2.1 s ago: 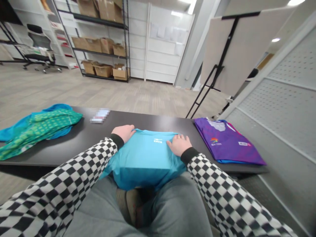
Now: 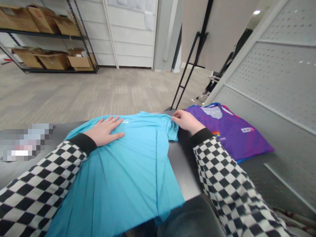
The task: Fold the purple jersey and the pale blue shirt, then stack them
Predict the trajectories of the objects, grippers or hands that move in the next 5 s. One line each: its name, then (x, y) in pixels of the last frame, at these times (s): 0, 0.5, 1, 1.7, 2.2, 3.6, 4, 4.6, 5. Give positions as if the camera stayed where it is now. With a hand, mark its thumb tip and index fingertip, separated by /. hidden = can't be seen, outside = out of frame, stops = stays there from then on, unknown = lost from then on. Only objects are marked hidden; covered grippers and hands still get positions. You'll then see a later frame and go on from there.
pale blue T-shirt: (126, 172) (120, 173) (122, 172) (130, 172) (131, 173) (136, 166) (136, 168) (135, 162) (138, 163)
left hand: (124, 133)/(122, 120) (119, 134)/(118, 120) (122, 132)/(120, 120) (131, 140)/(125, 122) (128, 135)/(122, 120) outside (40, 156)/(47, 150) (57, 134)/(57, 132) (66, 144)/(69, 137)
right hand: (172, 118)/(172, 118) (171, 108)/(174, 113) (165, 112)/(166, 109) (152, 148)/(150, 124) (145, 137)/(146, 121) (144, 127)/(146, 116) (146, 129)/(147, 118) unknown

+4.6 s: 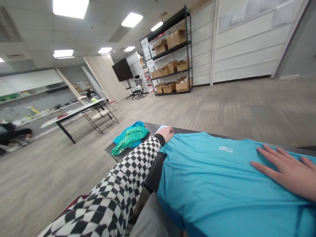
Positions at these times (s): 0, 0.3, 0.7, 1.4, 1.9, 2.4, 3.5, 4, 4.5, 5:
pale blue T-shirt: (225, 191) (229, 195) (226, 195) (225, 194) (226, 195) (225, 195) (222, 195) (223, 195) (220, 194) (200, 184)
left hand: (173, 133)/(172, 132) (177, 141)/(177, 138) (178, 151)/(174, 139) (161, 143)/(156, 144) (161, 138)/(156, 132) (158, 139)/(154, 138) (159, 133)/(157, 134) (175, 156)/(173, 144) (186, 149)/(184, 139) (182, 146)/(181, 137)

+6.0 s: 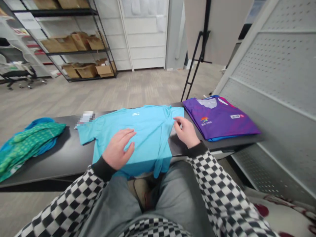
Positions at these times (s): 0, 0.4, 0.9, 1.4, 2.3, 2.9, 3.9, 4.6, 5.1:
pale blue T-shirt: (135, 138) (132, 143) (130, 144) (129, 143) (132, 145) (133, 143) (137, 142) stops
left hand: (133, 145)/(137, 136) (95, 178)/(96, 177) (98, 169)/(99, 172) (103, 174)/(102, 173) (99, 173)/(97, 173) (106, 180)/(103, 179) (108, 139)/(107, 133) (120, 122)/(121, 117) (132, 114)/(130, 109)
right hand: (176, 123)/(172, 121) (173, 166)/(174, 171) (158, 156)/(164, 164) (158, 158)/(161, 164) (182, 156)/(184, 160) (178, 161)/(181, 162) (165, 126)/(165, 121) stops

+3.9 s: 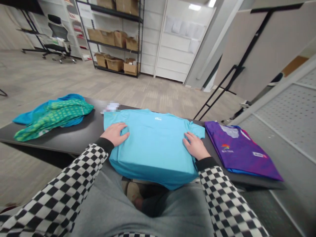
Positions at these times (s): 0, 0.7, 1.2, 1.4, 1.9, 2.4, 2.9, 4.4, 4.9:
pale blue T-shirt: (153, 146) (154, 146) (152, 146) (152, 147) (157, 146) stops
left hand: (128, 134)/(127, 127) (144, 121)/(144, 117) (153, 117)/(152, 111) (156, 116)/(153, 110) (174, 120)/(172, 116) (185, 130)/(185, 123) (187, 131)/(185, 123) (185, 126)/(184, 123) (187, 126)/(185, 120)
right hand: (184, 139)/(183, 135) (188, 139)/(187, 133) (186, 140)/(185, 135) (186, 140)/(186, 134) (187, 138)/(186, 134) (188, 138)/(188, 133) (197, 137)/(196, 137) (201, 134)/(198, 133) (201, 133)/(198, 132)

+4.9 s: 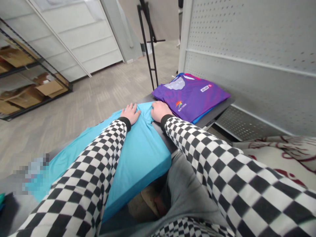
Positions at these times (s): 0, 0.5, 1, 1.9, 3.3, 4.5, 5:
pale blue T-shirt: (129, 153) (123, 157) (119, 154) (115, 156) (115, 156) (116, 154) (119, 153)
left hand: (139, 110)/(135, 104) (131, 119)/(131, 109) unknown
right hand: (153, 108)/(152, 108) (151, 109)/(151, 109) (151, 106)/(152, 106) (168, 168)/(169, 159) (163, 199)/(162, 192) (198, 187)/(199, 182) (210, 169)/(209, 175)

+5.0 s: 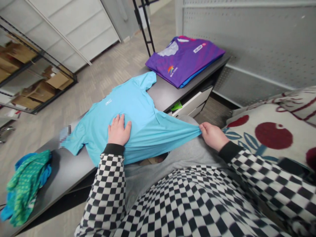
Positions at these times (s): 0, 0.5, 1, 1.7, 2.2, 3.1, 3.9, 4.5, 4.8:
pale blue T-shirt: (122, 121) (122, 121) (122, 120) (123, 119) (123, 123) (124, 127) (131, 125) (133, 123) (134, 122)
left hand: (129, 122)/(123, 115) (129, 122)/(123, 115) (129, 122)/(124, 115) (124, 124)/(124, 117) (106, 135)/(108, 127) (67, 151)/(65, 156) (79, 145)/(80, 140) (102, 113)/(99, 108) (102, 111)/(98, 106)
right hand: (200, 126)/(199, 131) (177, 128)/(174, 126) (160, 116)/(163, 120) (155, 121)/(161, 125) (161, 120)/(165, 122) (159, 83)/(163, 86) (145, 86)/(146, 79) (120, 96)/(120, 91) (119, 95)/(119, 89)

